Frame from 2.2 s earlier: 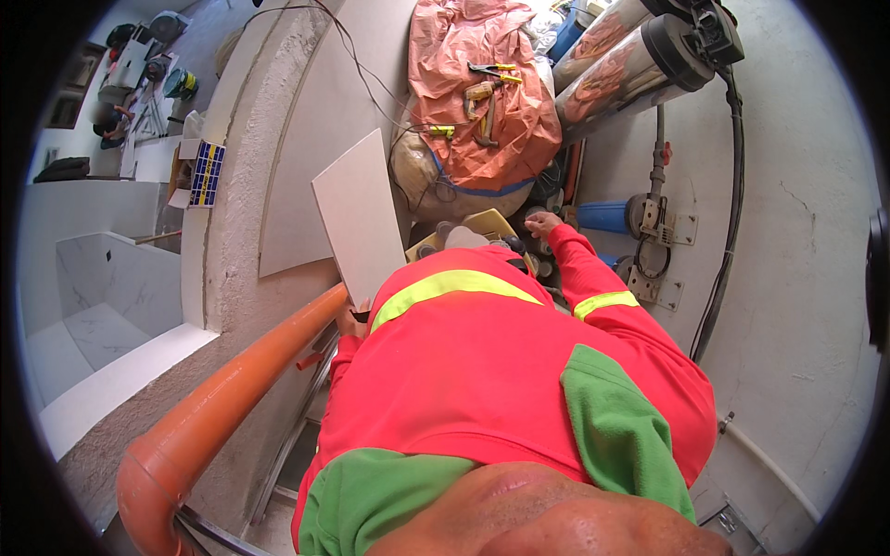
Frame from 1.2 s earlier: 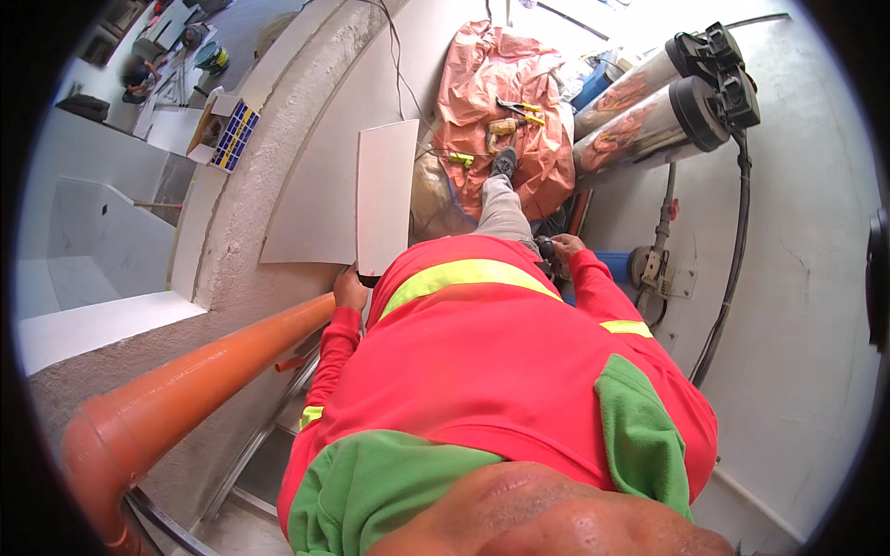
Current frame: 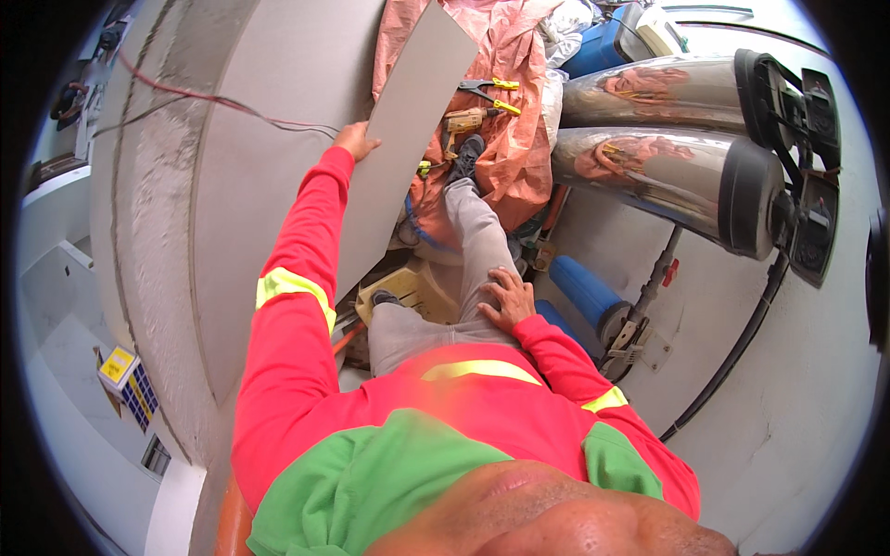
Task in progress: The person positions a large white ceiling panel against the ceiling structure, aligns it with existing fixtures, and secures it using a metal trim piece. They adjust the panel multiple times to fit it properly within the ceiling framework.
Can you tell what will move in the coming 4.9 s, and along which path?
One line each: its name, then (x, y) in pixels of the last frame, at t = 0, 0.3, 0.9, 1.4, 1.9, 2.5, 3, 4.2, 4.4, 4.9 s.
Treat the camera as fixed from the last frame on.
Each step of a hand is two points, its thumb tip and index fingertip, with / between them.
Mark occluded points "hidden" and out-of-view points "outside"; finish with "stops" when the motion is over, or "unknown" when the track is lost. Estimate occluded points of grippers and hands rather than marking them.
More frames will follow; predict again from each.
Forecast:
large white ceiling panel: (396, 146) (393, 134) (378, 124) stops
long metal trim strip: hidden hidden hidden hidden hidden hidden (323, 346) (328, 247) (356, 166) (390, 89)
left hand: (381, 140)/(373, 126) (381, 94)/(367, 84) (328, 89)/(316, 78) (416, 329)/(403, 323) (373, 370)/(373, 366) (314, 345)/(305, 348) (318, 355)/(317, 358) (278, 348)/(267, 341) (277, 255)/(270, 247) (300, 140)/(301, 138)
right hand: (483, 308)/(486, 289) (493, 302)/(496, 287) (502, 291)/(502, 278) (492, 261)/(492, 250) (454, 250)/(446, 238) (469, 291)/(464, 281) (473, 288)/(470, 279) outside outside (490, 63)/(483, 72)

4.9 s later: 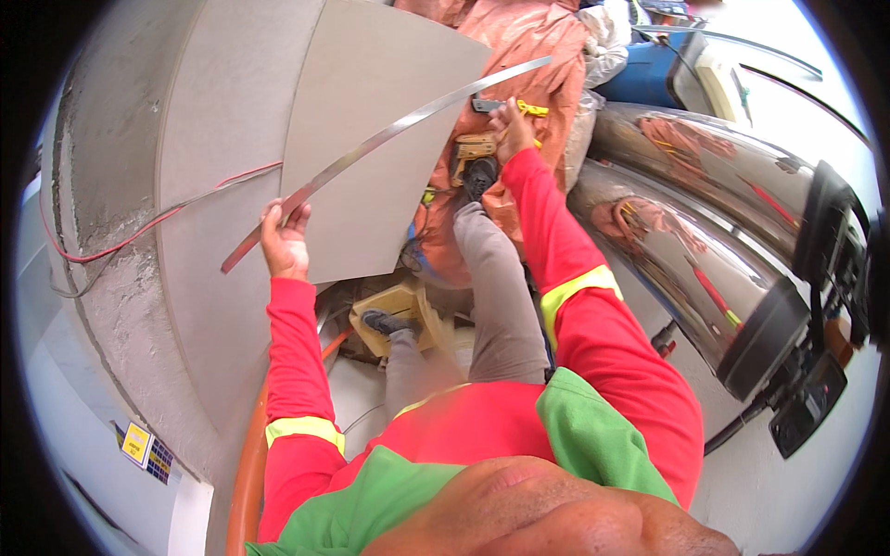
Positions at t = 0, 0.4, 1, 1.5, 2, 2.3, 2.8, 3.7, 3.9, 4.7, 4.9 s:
large white ceiling panel: (369, 139) (369, 139) (371, 147) (367, 148) (377, 136) (378, 132) (382, 134) (385, 150) (397, 152) (393, 170) (397, 159)
long metal trim strip: (382, 136) (391, 120) (512, 167) (494, 214) (491, 220) (496, 222) (502, 210) (479, 205) (466, 211) (370, 140) (362, 82)
yellow pencil: hidden hidden hidden hidden hidden hidden hidden hidden (495, 176) (497, 97) (497, 81)
left hand: (274, 209)/(278, 202) (338, 142)/(343, 141) (304, 182)/(278, 178) (306, 200)/(275, 204) (331, 116)/(295, 102) (326, 114)/(291, 108) (350, 109)/(329, 99) (390, 22)/(366, 5) (416, 41)/(396, 34) (385, 102)/(381, 74) (406, 90)/(390, 60)
right hand: (514, 95)/(504, 103) (511, 90)/(503, 95) (562, 118)/(559, 127) (532, 162)/(528, 168) (520, 174)/(517, 181) (523, 179)/(519, 187) (519, 175)/(517, 182) (488, 179)/(485, 183) (480, 168)/(482, 178) (498, 91)/(494, 97) (480, 78)/(480, 83)

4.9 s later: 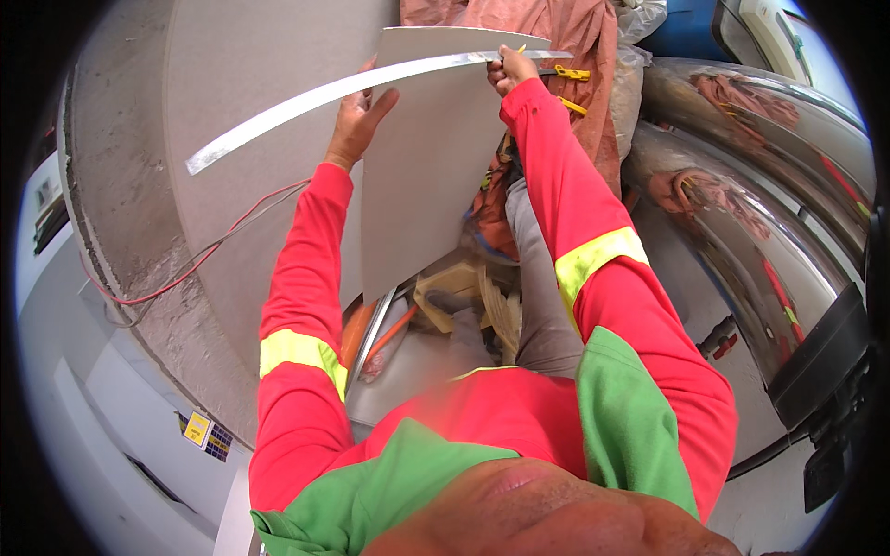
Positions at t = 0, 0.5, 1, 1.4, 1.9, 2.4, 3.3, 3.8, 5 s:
large white ceiling panel: (431, 146) (432, 151) (432, 145) (436, 147) (443, 150) (449, 150) (443, 147) (439, 150) (450, 141)
long metal trim strip: (375, 76) (368, 59) (368, 41) (372, 40) (381, 40) (382, 39) (364, 40) (361, 41) (380, 38)
left hand: (400, 87)/(382, 56) (414, 50)/(398, 61) (408, 36)/(394, 62) (412, 36)/(392, 67) (401, 40)/(392, 61) (400, 38)/(387, 54) stops
right hand: (500, 49)/(502, 54) (504, 41)/(503, 45) (505, 38)/(509, 43) (507, 37)/(510, 43) (509, 35)/(508, 40) (508, 40)/(505, 40) (502, 46)/(498, 52) (444, 36)/(447, 26) (544, 56)/(535, 57)

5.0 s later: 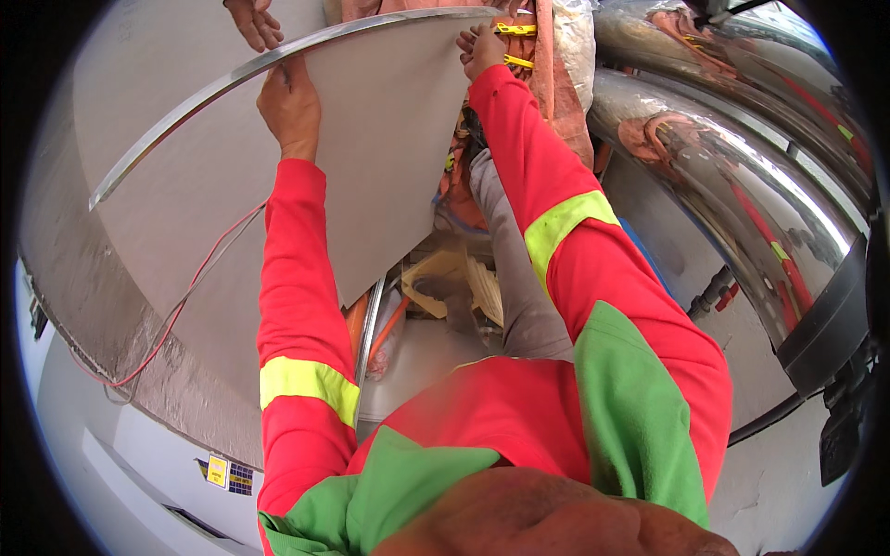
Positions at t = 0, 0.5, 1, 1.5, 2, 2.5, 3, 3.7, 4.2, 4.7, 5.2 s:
large white ceiling panel: (382, 139) (381, 136) (386, 150) (379, 160) (382, 147) (380, 141) (379, 135) (375, 130) (377, 130) (389, 129) (388, 125)
long metal trim strip: (282, 51) (273, 56) (249, 53) (176, 82) (187, 73) (195, 69) (179, 86) (182, 86) (188, 82) (244, 54) (253, 54)
right hand: (478, 20)/(469, 23) (467, 6)/(462, 11) (483, 99)/(474, 110) (514, 129)/(503, 144) (497, 18)/(485, 21) (476, 2)/(479, 2) (479, 4)/(481, 3) (480, 5)/(481, 5) (479, 6)/(478, 8) (527, 3)/(520, 3) (524, 8)/(526, 13)

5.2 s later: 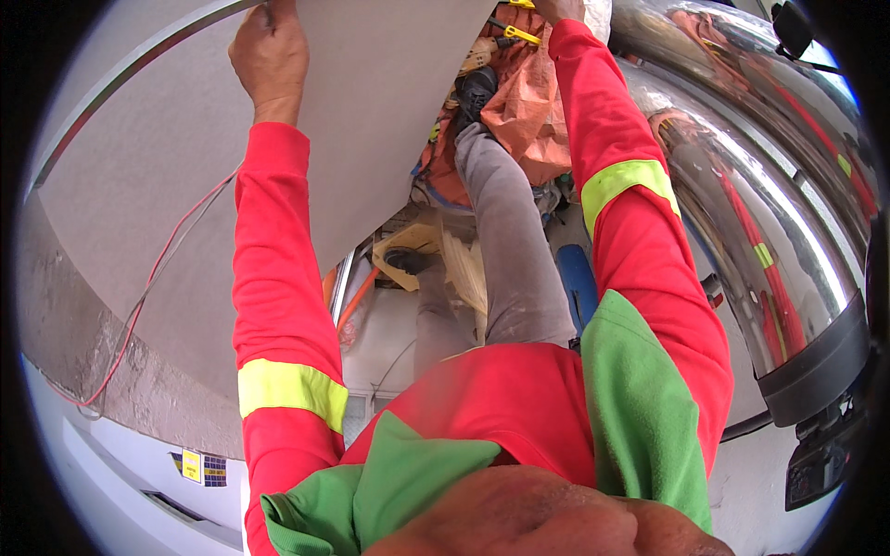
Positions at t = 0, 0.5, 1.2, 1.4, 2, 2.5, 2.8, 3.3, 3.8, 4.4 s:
large white ceiling panel: (375, 95) (375, 91) (368, 105) (351, 117) (228, 311) (274, 180) (276, 152) (305, 111) (314, 101) (287, 190)
long metal trim strip: (229, 8) (222, 13) (245, 6) outside outside outside outside (605, 73) stops
left hand: outside/(276, 17) outside/(279, 20) outside/(288, 19) outside/(293, 15) outside outside outside (260, 4)/outside (254, 38)/(241, 24) (282, 78)/(272, 71)
right hand: outside outside outside outside (230, 22)/(218, 0) (485, 243)/(470, 229) (484, 234)/(469, 219) stops

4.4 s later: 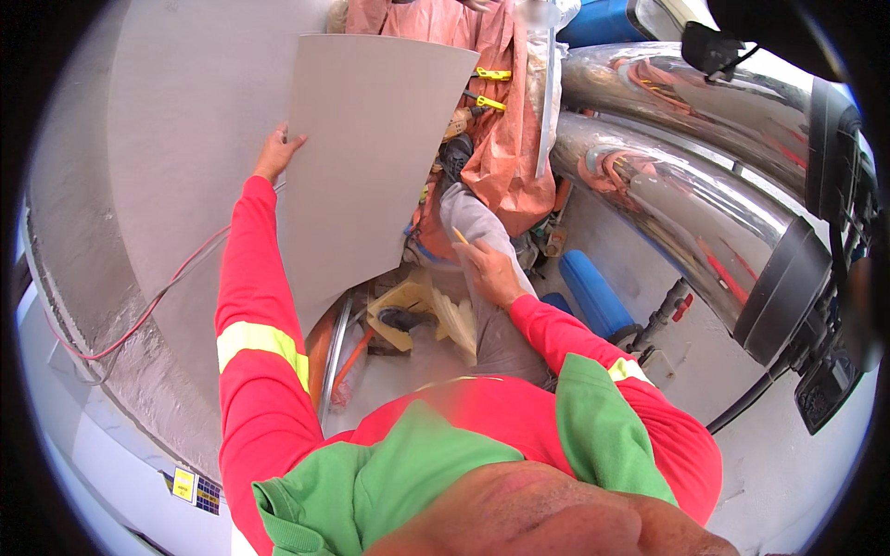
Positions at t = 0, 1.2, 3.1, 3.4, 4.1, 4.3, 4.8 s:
large white ceiling panel: (369, 156) (418, 170) outside outside outside outside hidden
yellow pencil: (462, 238) (455, 246) hidden hidden (560, 311) (544, 348) (490, 448)
left hand: (304, 134)/(294, 128) (371, 16)/(353, 14) (268, 454)/(262, 448) (199, 477)/(179, 481) (138, 415)/(113, 425) (164, 430)/(140, 446) (215, 458)/(182, 475)

